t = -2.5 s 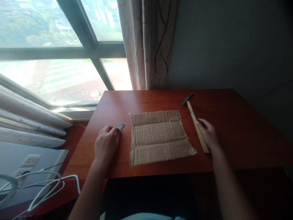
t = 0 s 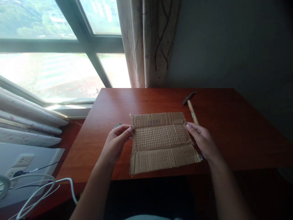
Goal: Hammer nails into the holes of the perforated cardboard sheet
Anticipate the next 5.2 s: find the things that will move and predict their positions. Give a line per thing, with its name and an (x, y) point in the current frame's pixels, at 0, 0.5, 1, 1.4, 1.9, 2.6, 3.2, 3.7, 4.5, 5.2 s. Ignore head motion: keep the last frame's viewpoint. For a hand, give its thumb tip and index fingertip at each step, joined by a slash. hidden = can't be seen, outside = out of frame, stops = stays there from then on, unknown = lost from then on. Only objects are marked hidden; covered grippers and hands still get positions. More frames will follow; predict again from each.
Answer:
small steel nail: (131, 128) (122, 126) (143, 118) (144, 118) (158, 113) (158, 115) stops
left hand: (134, 130)/(134, 130) (123, 125)/(122, 123) (144, 119)/(144, 119) (144, 118)/(143, 119) (159, 116)/(158, 114) (158, 116)/(160, 115) stops
right hand: (186, 125)/(182, 124) (191, 125)/(187, 119) (158, 134)/(155, 125) (158, 135)/(154, 124) (159, 135)/(157, 127) (159, 135)/(157, 126) (159, 135)/(156, 125) (159, 135)/(157, 125) (159, 136)/(157, 124) (190, 119)/(190, 110)

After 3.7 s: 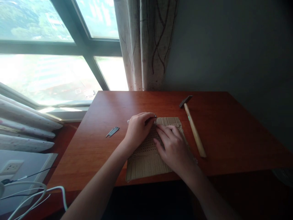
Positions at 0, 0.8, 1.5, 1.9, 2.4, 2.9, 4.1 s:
wooden-handled hammer: (192, 123) (192, 123) (192, 123) (192, 123) (192, 116) (187, 119) (188, 122)
right hand: (156, 139)/(154, 129) (156, 140)/(154, 128) (187, 122)/(187, 114) (189, 120)/(189, 123) (191, 122)/(201, 130) (187, 125)/(199, 134) (189, 128)/(200, 138)

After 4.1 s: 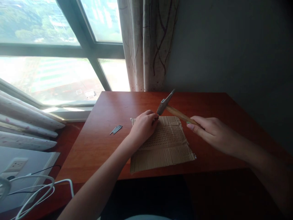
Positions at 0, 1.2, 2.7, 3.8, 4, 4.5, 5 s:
wooden-handled hammer: (187, 119) (184, 120) (218, 111) (221, 112) stops
left hand: (156, 120)/(159, 120) (157, 135)/(160, 130) (156, 135)/(160, 130) (119, 130)/(118, 131) (119, 130)/(119, 131) (114, 129)/(112, 131) (112, 132)/(111, 132)
right hand: (187, 125)/(198, 133) (186, 126)/(195, 134) (209, 104)/(211, 118) (208, 108)/(208, 122) stops

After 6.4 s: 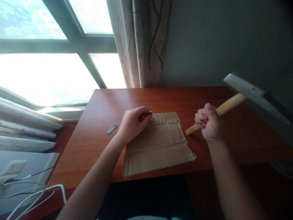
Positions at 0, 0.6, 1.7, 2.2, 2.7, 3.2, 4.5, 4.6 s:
wooden-handled hammer: (223, 108) (224, 108) (206, 111) (187, 121) (180, 125) (180, 125) (176, 113) (177, 111)
right hand: (208, 104)/(208, 120) (208, 104)/(209, 120) (196, 108)/(200, 119) (180, 123)/(184, 130) (176, 129)/(184, 136) (176, 128)/(184, 136) (174, 117)/(185, 124) (175, 116)/(185, 123)

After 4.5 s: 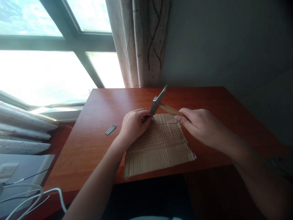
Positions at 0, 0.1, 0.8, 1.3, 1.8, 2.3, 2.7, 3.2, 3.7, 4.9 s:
wooden-handled hammer: (177, 113) (178, 111) (177, 115) (180, 116) (176, 117) (175, 119) (174, 119) (175, 118) (216, 106) (219, 107)
left hand: (150, 118)/(152, 119) (150, 118)/(152, 119) (151, 119)/(152, 121) (148, 127)/(149, 120) (149, 127)/(149, 120) (148, 127)/(149, 120) (149, 127)/(149, 120) (148, 127)/(149, 120) (148, 127)/(149, 120) (109, 128)/(108, 127)
right hand: (175, 117)/(186, 124) (176, 116)/(186, 124) (175, 119)/(185, 126) (178, 120)/(188, 127) (173, 120)/(179, 127) (172, 121)/(177, 128) (171, 122)/(177, 128) (172, 122)/(178, 127) (199, 100)/(197, 113) (205, 102)/(207, 117)

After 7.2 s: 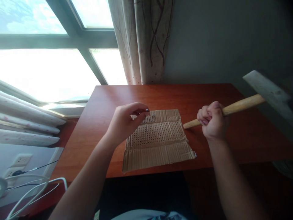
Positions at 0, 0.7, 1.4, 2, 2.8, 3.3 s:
wooden-handled hammer: (230, 109) (229, 109) (230, 109) (229, 109) (184, 115) (176, 114)
right hand: (215, 102)/(214, 118) (215, 102)/(213, 119) (214, 103)/(213, 119) (213, 102)/(213, 118) (174, 116)/(189, 124) (168, 120)/(184, 126)

